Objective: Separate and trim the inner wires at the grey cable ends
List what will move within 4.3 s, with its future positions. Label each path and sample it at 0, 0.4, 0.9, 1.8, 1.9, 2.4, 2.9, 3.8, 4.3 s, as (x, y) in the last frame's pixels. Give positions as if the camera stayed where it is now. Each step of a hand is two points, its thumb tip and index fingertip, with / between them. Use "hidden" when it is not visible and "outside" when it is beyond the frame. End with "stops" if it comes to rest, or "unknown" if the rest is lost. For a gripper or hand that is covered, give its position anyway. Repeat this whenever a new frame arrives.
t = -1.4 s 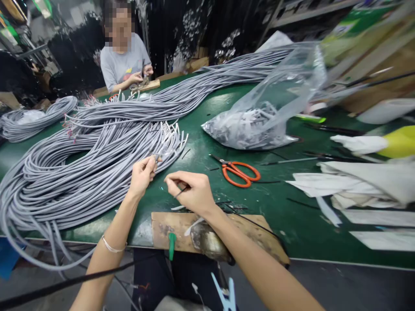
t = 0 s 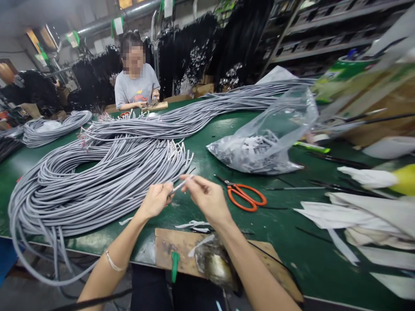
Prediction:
grey cable: (175, 187) (173, 188) (181, 194) (183, 184) (183, 185) (174, 181) (179, 185) (175, 184) (175, 185)
left hand: (174, 181)/(169, 198) (176, 186)/(169, 200) (185, 191)/(177, 205) (183, 184)/(185, 197) (183, 186)/(184, 199) (174, 181)/(176, 193) (180, 187)/(185, 191) (175, 183)/(179, 184) (175, 185)/(178, 185)
right hand: (190, 177)/(184, 183) (191, 174)/(186, 182) (203, 170)/(200, 179) (191, 176)/(186, 181) (190, 178)/(187, 185) (200, 174)/(193, 182) (188, 180)/(184, 184) (189, 183)/(189, 188) (188, 183)/(190, 188)

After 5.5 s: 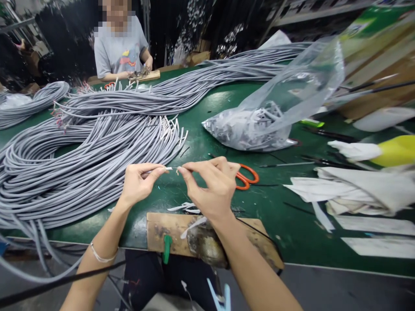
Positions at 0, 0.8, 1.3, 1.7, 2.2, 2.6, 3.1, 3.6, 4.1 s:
grey cable: (166, 168) (168, 174) (186, 197) (170, 180) (171, 189) (170, 175) (168, 166) (168, 171) (173, 185)
thin black blade tool: hidden hidden hidden hidden (193, 178) (198, 171) (189, 177) (182, 181) hidden
left hand: (166, 168)/(169, 169) (169, 175)/(171, 176) (186, 192)/(184, 197) (171, 180)/(171, 182) (175, 187)/(170, 195) (173, 174)/(173, 184) (168, 167)/(167, 179) (167, 173)/(169, 177) (175, 187)/(171, 191)
right hand: (181, 165)/(182, 171) (173, 171)/(177, 180) (181, 168)/(177, 171) (169, 182)/(175, 184) (172, 187)/(175, 195) (176, 170)/(176, 177) (171, 168)/(172, 160) (173, 171)/(171, 179) (172, 174)/(182, 185)

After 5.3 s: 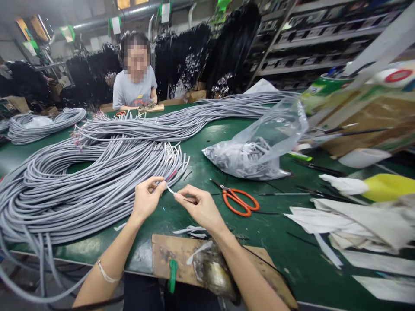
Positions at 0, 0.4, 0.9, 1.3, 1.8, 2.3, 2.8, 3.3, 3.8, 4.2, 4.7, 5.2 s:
grey cable: (162, 181) (171, 194) (173, 194) (179, 206) (170, 184) (156, 177) (160, 184) (151, 179) (161, 185) (162, 187) (169, 188) (166, 186)
orange-handled scissors: (235, 200) (235, 200) (235, 200) (235, 200) (235, 200) (235, 200) (224, 194) (187, 193) (183, 197) (184, 202) (195, 185) (192, 192)
thin black blade tool: (189, 198) hidden hidden hidden hidden (187, 202) (197, 221) hidden hidden hidden hidden hidden
left hand: (167, 183)/(166, 182) (168, 196)/(172, 183) (172, 195)/(175, 205) (177, 207)/(180, 212) (172, 184)/(172, 191) (161, 173)/(163, 176) (162, 185)/(165, 179) (158, 175)/(158, 176) (169, 181)/(166, 186) (170, 182)/(165, 186) (177, 190)/(172, 187) (174, 182)/(172, 188)
right hand: (173, 194)/(178, 202) (174, 191)/(178, 176) (175, 192)/(175, 204) (180, 198)/(182, 208) (173, 190)/(176, 200) (172, 200)/(171, 203) (238, 199)/(228, 195) (179, 188)/(184, 189) (183, 194)/(181, 192) (181, 196)/(183, 199) (176, 176)/(186, 179) (172, 185)/(182, 188)

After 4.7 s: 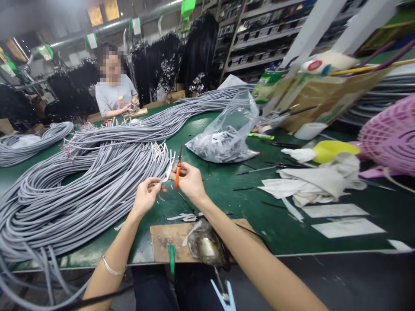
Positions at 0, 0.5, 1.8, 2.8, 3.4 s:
grey cable: (160, 182) (156, 181) (152, 180) (147, 183) (147, 180)
orange-handled scissors: (178, 175) (174, 180) (178, 179) (170, 195) (182, 189)
left hand: (166, 183)/(162, 182) (162, 176)/(163, 182) (157, 174)/(154, 181) (149, 189)/(154, 195) (155, 178)/(146, 173)
right hand: (163, 171)/(173, 172) (160, 179)/(170, 180) (162, 179)/(173, 180) (162, 192)/(172, 196) (171, 178)/(177, 191)

